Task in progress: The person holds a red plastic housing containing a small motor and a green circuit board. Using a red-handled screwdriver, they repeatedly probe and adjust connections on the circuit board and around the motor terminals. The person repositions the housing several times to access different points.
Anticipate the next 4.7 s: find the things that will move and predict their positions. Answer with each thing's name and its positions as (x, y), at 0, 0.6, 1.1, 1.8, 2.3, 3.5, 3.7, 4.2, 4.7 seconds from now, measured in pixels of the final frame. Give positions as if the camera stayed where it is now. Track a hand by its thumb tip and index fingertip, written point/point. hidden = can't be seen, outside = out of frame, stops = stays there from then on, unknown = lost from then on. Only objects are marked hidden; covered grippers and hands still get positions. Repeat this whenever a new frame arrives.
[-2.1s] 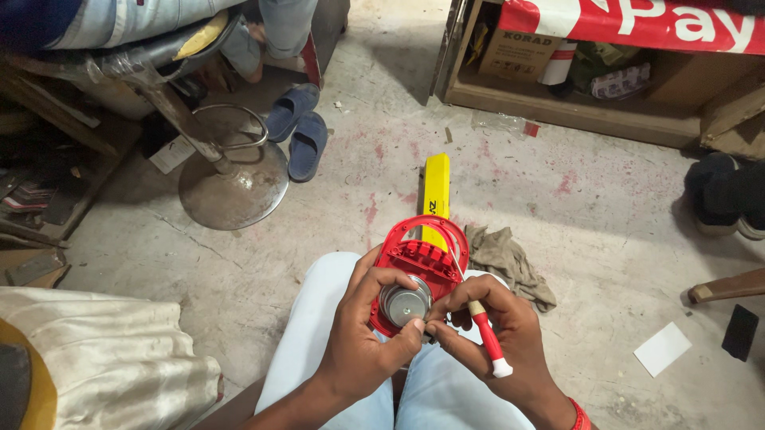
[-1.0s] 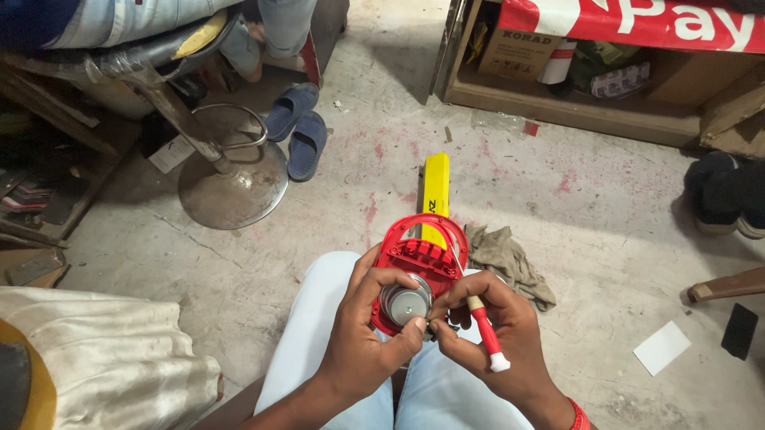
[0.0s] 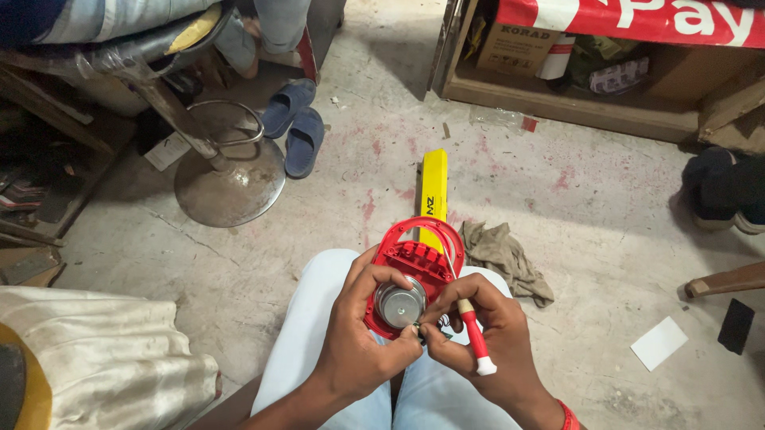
red plastic housing with motor and circuit board: (414, 281) (414, 281) (414, 280) (410, 277) (419, 283) (438, 331) (441, 337) (442, 342) (440, 334)
red-handled screwdriver: (467, 313) (466, 315) (467, 314) (506, 308) (543, 291) (535, 304) stops
left hand: (410, 336)/(407, 286) (409, 336)/(406, 286) (409, 335)/(406, 284) (404, 331)/(402, 283) (406, 343)/(408, 295) (428, 374)/(423, 368) (431, 378)/(427, 372) (432, 377)/(428, 377) (428, 377)/(424, 371)
right hand: (424, 331)/(440, 309) (423, 335)/(441, 312) (423, 333)/(440, 310) (464, 300)/(477, 290) (503, 276)/(520, 266) (517, 326)/(512, 276) (515, 327)/(510, 278) (513, 325)/(507, 279) (505, 312)/(508, 278)

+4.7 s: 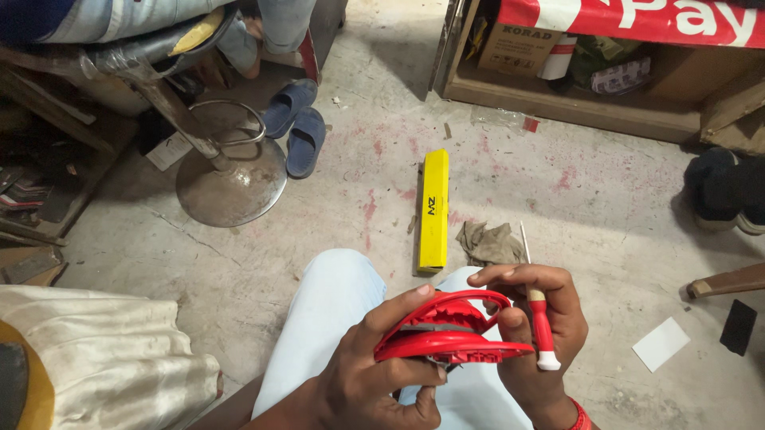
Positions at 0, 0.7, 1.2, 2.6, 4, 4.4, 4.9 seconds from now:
red plastic housing with motor and circuit board: (445, 333) (441, 311) (441, 307) (439, 307) (443, 318) (437, 312) (438, 310)
red-handled screwdriver: (538, 302) (534, 337) (531, 324) (501, 278) (505, 278) (496, 276) (497, 274)
left hand: (433, 376)/(429, 370) (427, 358)/(433, 345) (425, 354)/(433, 341) (430, 357)/(430, 315) (435, 368)/(430, 327) (429, 354)/(431, 315) (432, 354)/(432, 313)
right hand: (510, 310)/(512, 277) (464, 321)/(511, 302) (464, 322)/(507, 298) (461, 279)/(472, 254) (459, 284)/(472, 265) (460, 289)/(467, 264) (462, 285)/(466, 261)

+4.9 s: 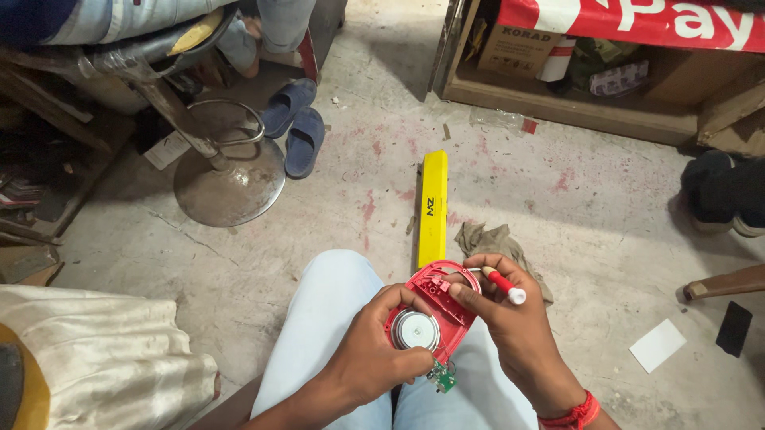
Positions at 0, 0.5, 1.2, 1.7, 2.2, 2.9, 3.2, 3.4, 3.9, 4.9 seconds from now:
red plastic housing with motor and circuit board: (435, 313) (416, 284) (399, 269) (400, 270) (405, 271) (402, 276) stops
red-handled screwdriver: (495, 277) (522, 267) (484, 282) stops
left hand: (429, 357)/(429, 316) (413, 328)/(409, 289) (399, 312)/(394, 273) (403, 312)/(397, 274) (408, 312)/(399, 274) (402, 317)/(396, 279) stops
right hand: (460, 287)/(464, 263) (492, 261)/(499, 246) (436, 297)/(461, 244) (427, 306)/(458, 242) (431, 306)/(457, 243) (428, 303)/(451, 246) (428, 301)/(451, 244) (428, 300)/(451, 245) (427, 301)/(451, 247) (436, 293)/(455, 246)

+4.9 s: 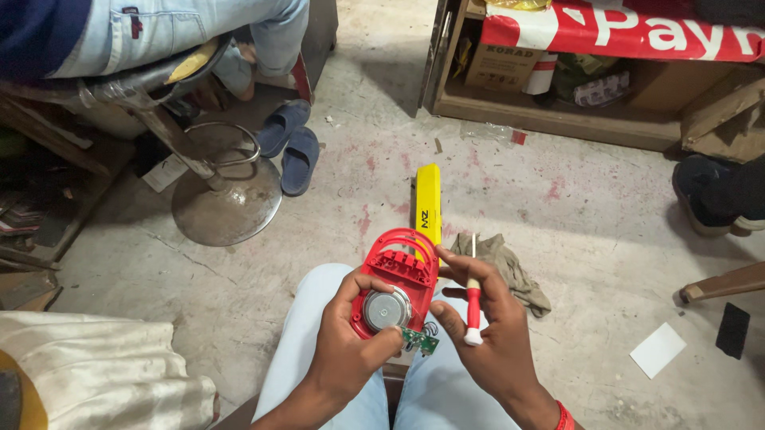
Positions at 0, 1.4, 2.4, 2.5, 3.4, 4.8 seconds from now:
red plastic housing with motor and circuit board: (396, 289) (403, 293) (405, 293) (405, 293) (404, 293) (415, 299)
red-handled screwdriver: (473, 293) (466, 356) (458, 349) (458, 349) (458, 345) (481, 327)
left hand: (397, 331)/(391, 292) (403, 339)/(396, 298) (408, 339)/(401, 298) (407, 339)/(401, 299) (402, 336)/(401, 296) (405, 359)/(409, 305)
right hand: (431, 304)/(448, 258) (420, 345)/(429, 329) (419, 345)/(424, 328) (419, 345)/(424, 328) (416, 346)/(424, 323) (434, 324)/(452, 304)

